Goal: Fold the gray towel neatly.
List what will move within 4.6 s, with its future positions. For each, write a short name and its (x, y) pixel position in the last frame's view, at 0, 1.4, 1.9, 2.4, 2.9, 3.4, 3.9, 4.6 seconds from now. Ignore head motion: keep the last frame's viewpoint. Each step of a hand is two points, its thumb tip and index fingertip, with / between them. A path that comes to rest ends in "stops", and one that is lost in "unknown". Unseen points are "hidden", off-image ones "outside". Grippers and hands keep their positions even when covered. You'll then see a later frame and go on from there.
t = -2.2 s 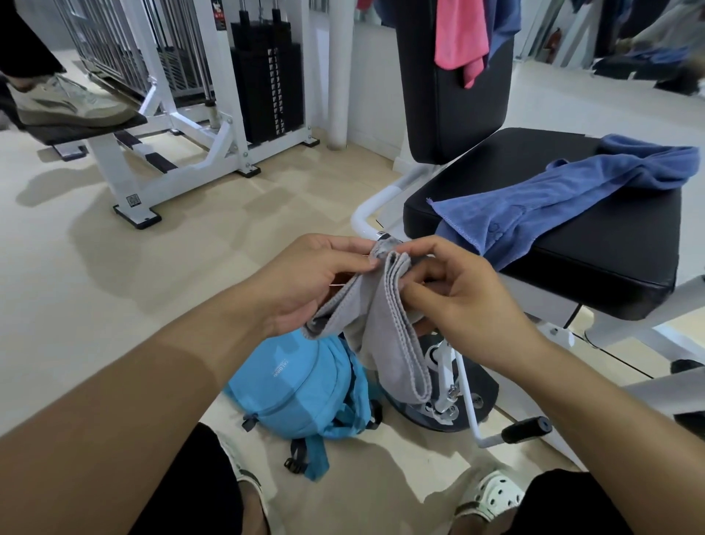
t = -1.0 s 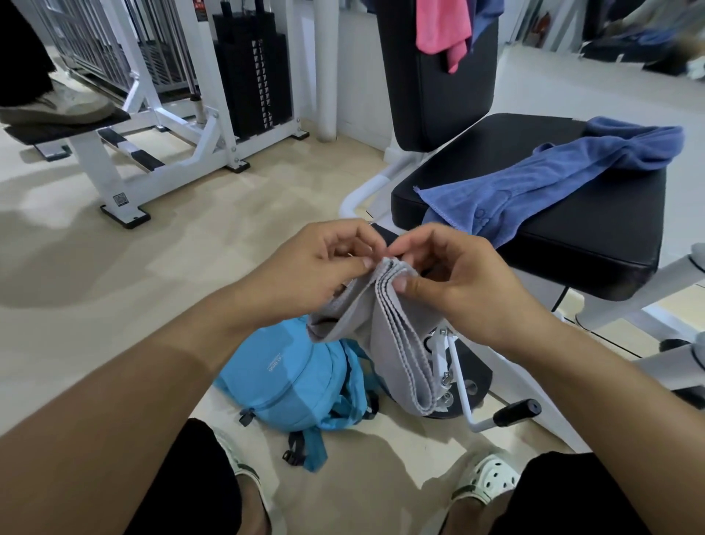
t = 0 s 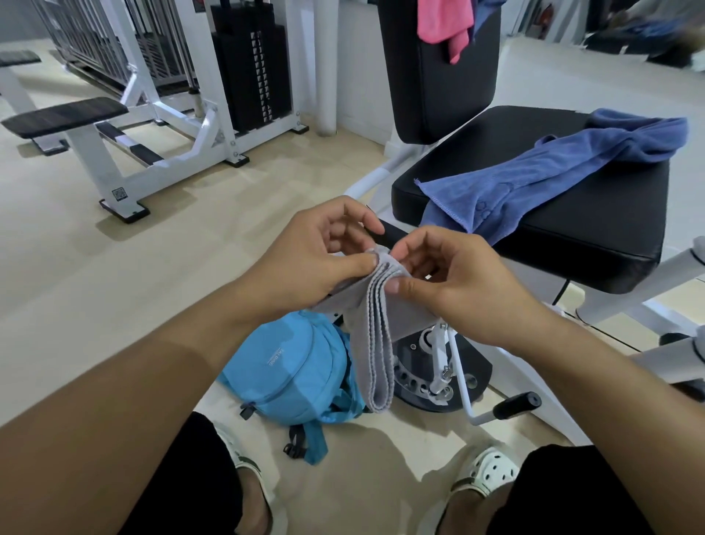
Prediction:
gray towel: (374, 320) (374, 314) (399, 286) (424, 255) (427, 276) (405, 289) (401, 300) (377, 297)
left hand: (379, 265)/(379, 236) (359, 282)/(368, 236) (378, 269)/(361, 222) (357, 233)/(357, 232) (364, 246)/(370, 262) (339, 313)/(360, 298) (361, 299)/(383, 258) (380, 256)/(383, 243)
right hand: (383, 286)/(389, 267) (388, 314)/(384, 272) (404, 242)/(421, 258) (449, 201)/(446, 228) (439, 233)/(434, 238) (426, 251)/(434, 247) (415, 267)/(410, 257) (405, 272)/(403, 262)

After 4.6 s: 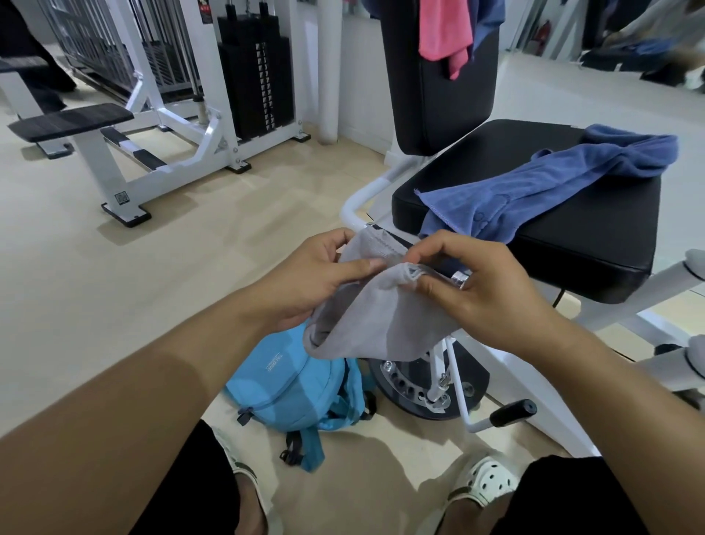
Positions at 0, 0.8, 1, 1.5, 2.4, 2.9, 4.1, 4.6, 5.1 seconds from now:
gray towel: (377, 303) (366, 331) (361, 331) (362, 325) (363, 321) (365, 300) (387, 301) (377, 305) (391, 354)
left hand: (380, 264)/(383, 251) (372, 276)/(371, 282) (356, 273)/(366, 268) (365, 260)/(374, 262) (390, 276)/(385, 272) (361, 240)/(379, 225) (400, 269)/(396, 242) (362, 271)/(377, 237) (410, 336)/(388, 322)
right hand: (405, 279)/(403, 270) (381, 319)/(385, 310) (381, 324)/(382, 315) (380, 336)/(386, 326) (382, 292)/(393, 265) (388, 294)/(411, 257) (403, 268)/(428, 261) (393, 310)/(431, 285) (381, 320)/(395, 271)

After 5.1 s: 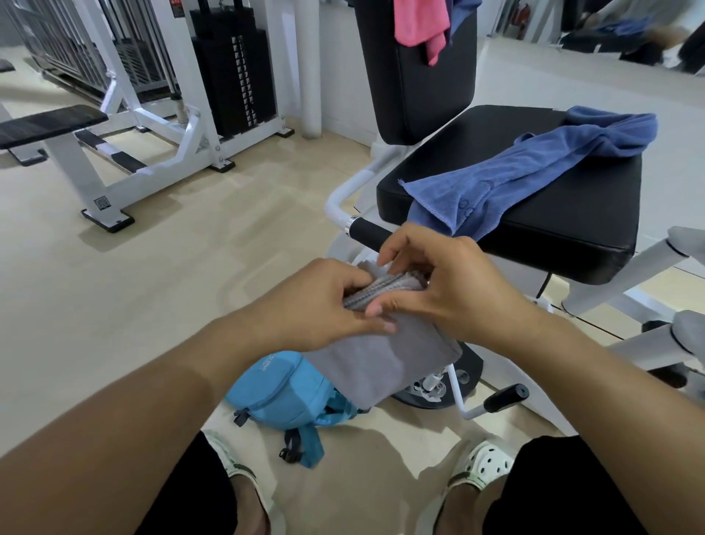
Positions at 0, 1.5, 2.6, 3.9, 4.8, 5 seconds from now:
gray towel: (380, 347) (362, 296) (356, 261) (360, 267) (321, 313) (310, 335)
left hand: (399, 329)/(376, 316) (328, 244)/(312, 242) (326, 219)/(339, 225) (360, 287)/(348, 237) (310, 234)/(305, 231) (283, 264)/(280, 250)
right hand: (368, 314)/(381, 263) (388, 274)/(418, 257) (394, 243)/(396, 222) (371, 273)/(369, 237) (326, 294)/(318, 255) (318, 319)/(314, 290)

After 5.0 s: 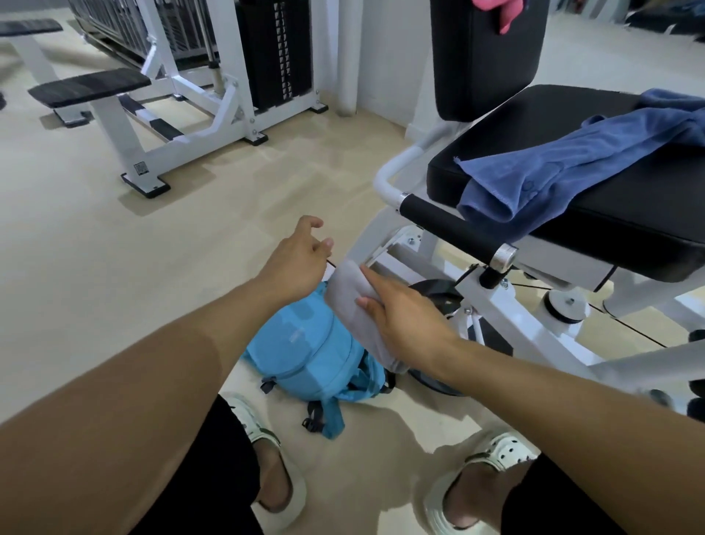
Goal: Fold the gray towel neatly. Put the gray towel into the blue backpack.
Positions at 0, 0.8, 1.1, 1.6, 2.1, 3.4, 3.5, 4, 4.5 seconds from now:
gray towel: (352, 309) (358, 336) (358, 348) (366, 355) (340, 338) (309, 320) (308, 322) (306, 320) (313, 323)
blue backpack: (311, 355) (311, 355) (302, 324) (303, 320) (309, 316) (305, 313) (304, 314) (306, 319) (303, 322)
left hand: (329, 236)/(324, 222) (322, 391)/(323, 346) (321, 390)/(314, 339) (303, 352)/(311, 345) (298, 288)/(288, 287) (284, 308)/(301, 265) (279, 311)/(298, 267) (266, 315)/(283, 270) (277, 322)/(289, 282)
right hand: (362, 294)/(358, 265) (368, 328)/(370, 308) (365, 337)/(369, 327) (372, 344)/(379, 336) (349, 329)/(353, 320) (321, 310)/(327, 307) (323, 310)/(327, 313) (301, 322)/(328, 305) (308, 330)/(324, 307)

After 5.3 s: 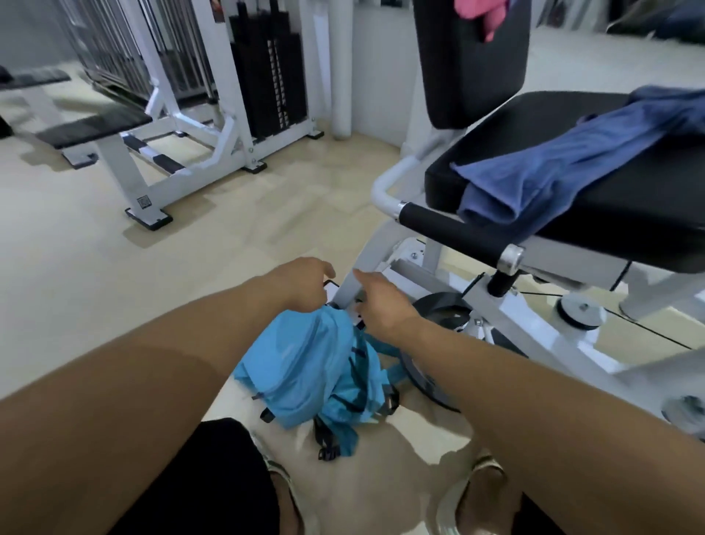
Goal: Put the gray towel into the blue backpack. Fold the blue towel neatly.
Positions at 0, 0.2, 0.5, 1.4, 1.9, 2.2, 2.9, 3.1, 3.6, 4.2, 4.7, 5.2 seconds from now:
blue towel: (573, 157) (573, 157) (573, 157) (525, 173) (459, 186) (435, 201) (414, 219) (411, 221) (398, 238) (397, 258) (391, 239) (386, 248)
left hand: (319, 290)/(331, 270) (315, 273)/(329, 252) (368, 214)/(379, 194) (441, 149)/(436, 187) (385, 167)/(373, 209) (347, 165)/(338, 197) (349, 182)/(311, 222) (319, 184)/(288, 221) (317, 174)/(308, 222) (397, 207)/(398, 212) (346, 189)/(348, 206) (368, 195)/(362, 212)
right hand: (363, 301)/(357, 268) (355, 284)/(357, 244) (411, 208)/(391, 174) (445, 212)/(430, 200) (467, 204)/(444, 175) (447, 220)/(433, 211) (330, 282)/(369, 274) (320, 302)/(385, 277) (423, 209)/(440, 211) (423, 241)/(405, 195) (500, 211)/(479, 204) (439, 206)/(436, 210)

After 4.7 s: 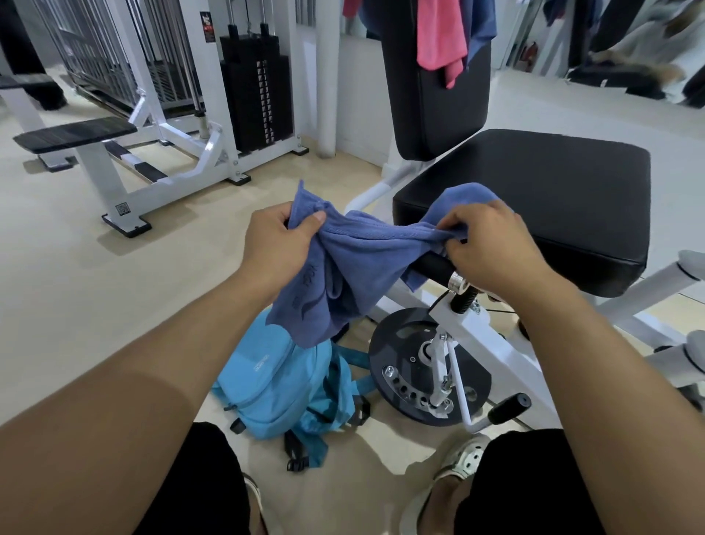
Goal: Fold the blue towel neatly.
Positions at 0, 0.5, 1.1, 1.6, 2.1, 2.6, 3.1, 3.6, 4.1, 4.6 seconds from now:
blue towel: (363, 256) (358, 265) (363, 281) (349, 283) (288, 349) (346, 330) (334, 344) (342, 344) (282, 304) (255, 307)
left hand: (318, 211)/(319, 226) (338, 217)/(332, 232) (364, 229)/(353, 250) (329, 215)/(334, 230) (302, 231)/(311, 243) (310, 238)/(330, 247) (323, 243)/(339, 246) (324, 247)/(338, 255) (270, 204)/(267, 232) (191, 207)/(183, 231)
right hand: (454, 237)/(437, 230) (397, 231)/(394, 234) (407, 263)/(372, 242) (355, 250)/(368, 253) (304, 256)/(323, 269) (333, 239)/(342, 251) (331, 242)/(347, 256) (328, 250)/(342, 255) (305, 307)/(326, 298) (321, 299)/(330, 304)

